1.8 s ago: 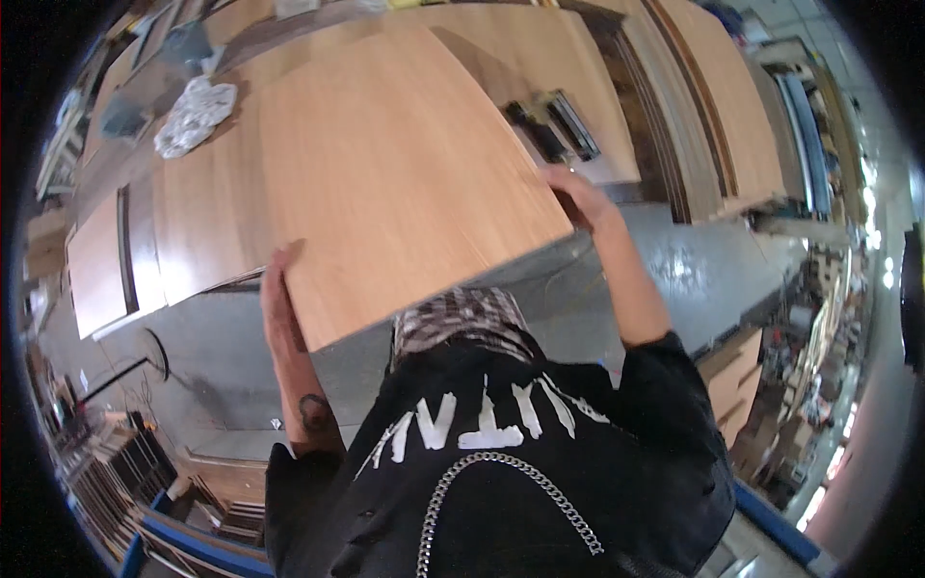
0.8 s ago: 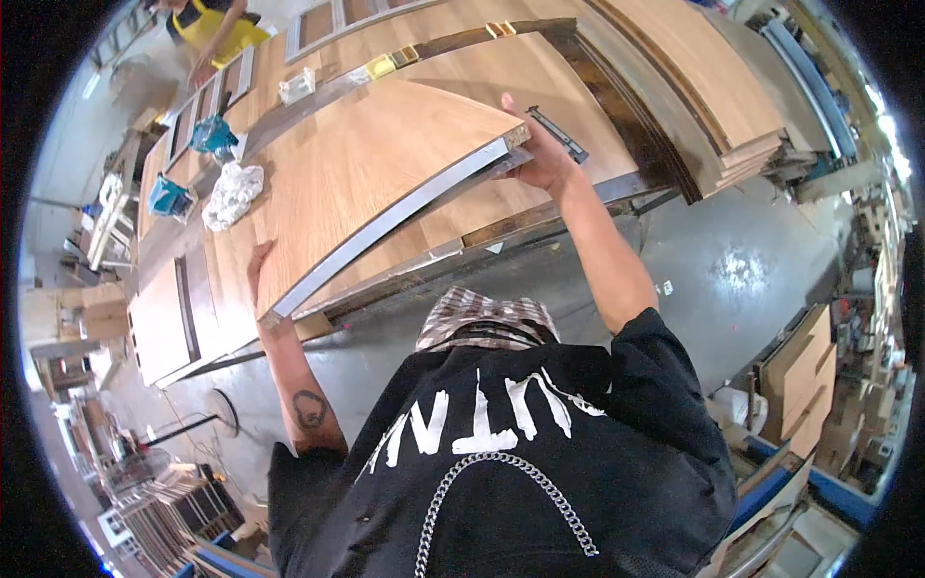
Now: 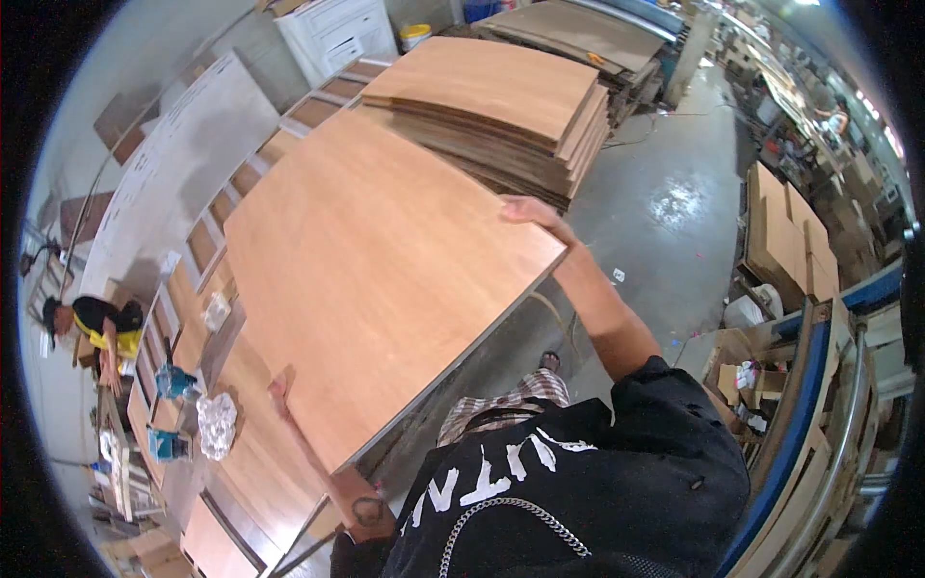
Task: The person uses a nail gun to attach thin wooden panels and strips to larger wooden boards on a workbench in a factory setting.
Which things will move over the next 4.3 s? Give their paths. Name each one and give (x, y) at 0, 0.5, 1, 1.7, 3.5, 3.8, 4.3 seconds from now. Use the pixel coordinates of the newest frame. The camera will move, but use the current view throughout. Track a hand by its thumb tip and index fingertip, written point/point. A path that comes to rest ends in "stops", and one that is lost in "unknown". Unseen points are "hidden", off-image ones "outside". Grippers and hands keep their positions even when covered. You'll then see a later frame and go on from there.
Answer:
large veneered wooden board: (369, 260) (537, 136) (519, 110) (496, 89) (593, 37) (568, 38) (557, 51)
yellow pneumatic nail gun: (408, 260) (408, 260) (408, 260) (408, 260) (560, 201) (672, 152) (636, 168)
left hand: (283, 384)/(299, 358) (518, 187)/(494, 181) (534, 165)/(525, 175) (509, 130)/(512, 158) (655, 137)/(631, 114) (565, 101)/(554, 72) (567, 118)/(556, 94)
right hand: (509, 214)/(484, 217) (665, 131)/(640, 130) (629, 97)/(608, 103) (586, 65)/(590, 71) (668, 111)/(638, 98) (682, 120)/(680, 114) (664, 120)/(659, 122)

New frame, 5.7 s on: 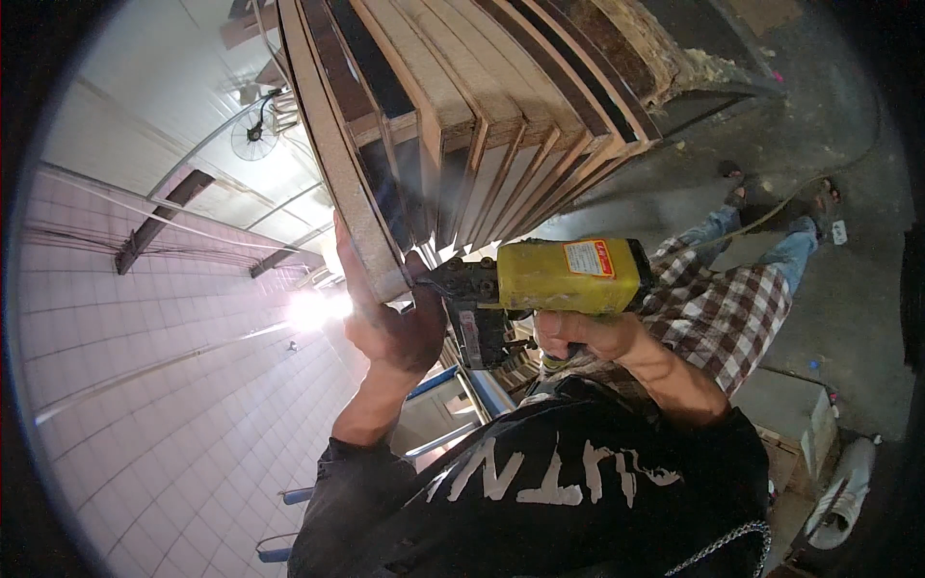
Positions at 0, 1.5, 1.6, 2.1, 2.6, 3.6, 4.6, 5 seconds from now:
large veneered wooden board: (330, 130) (328, 129) (331, 133) (331, 153) (414, 94) (310, 177) (316, 194) (316, 194)
yellow pneumatic nail gun: (535, 289) (538, 272) (539, 267) (782, 261) (736, 94) outside (485, 220) (487, 206)
left hand: (408, 261)/(338, 222) (419, 273)/(345, 239) (413, 273)/(341, 256) (452, 259)/(378, 224) (445, 275)/(435, 266) (427, 217)/(419, 216) (520, 302)/(527, 300) (505, 288)/(512, 287)
right hand: (543, 326)/(518, 315) (556, 335)/(528, 313) (555, 337)/(530, 317) (761, 302)/(745, 338) (554, 270)/(543, 186) (417, 51)/outside (453, 272)/(460, 261) (456, 238)/(460, 238)

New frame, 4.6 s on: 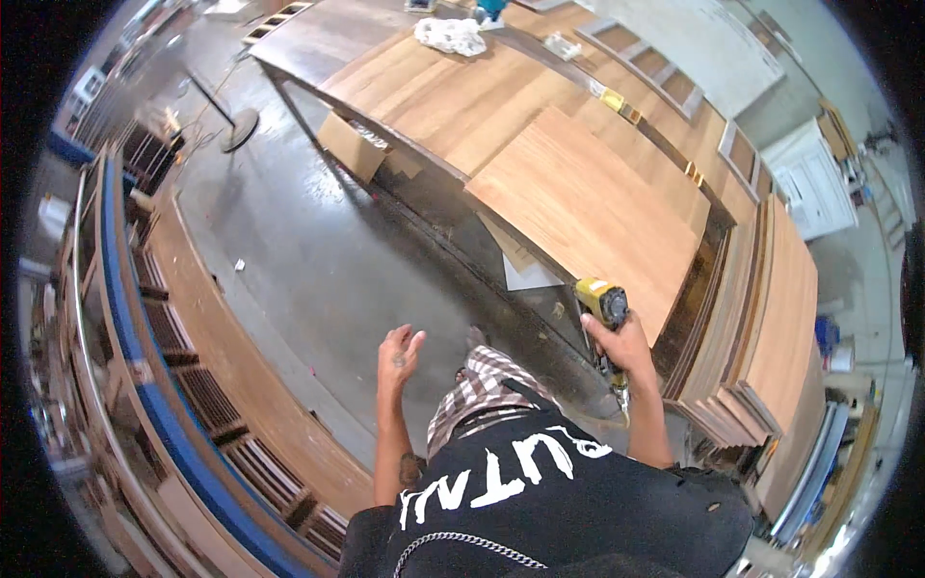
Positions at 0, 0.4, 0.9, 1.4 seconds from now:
yellow pneumatic nail gun: (601, 311) (618, 304) (653, 358) (692, 304)
left hand: (417, 332)/(403, 326) (380, 269)/(377, 272) (433, 150)/(430, 164) (371, 200)/(362, 204)
right hand: (585, 320)/(593, 322) (605, 296)/(604, 301) (649, 353)/(651, 359) (698, 296)/(706, 307)

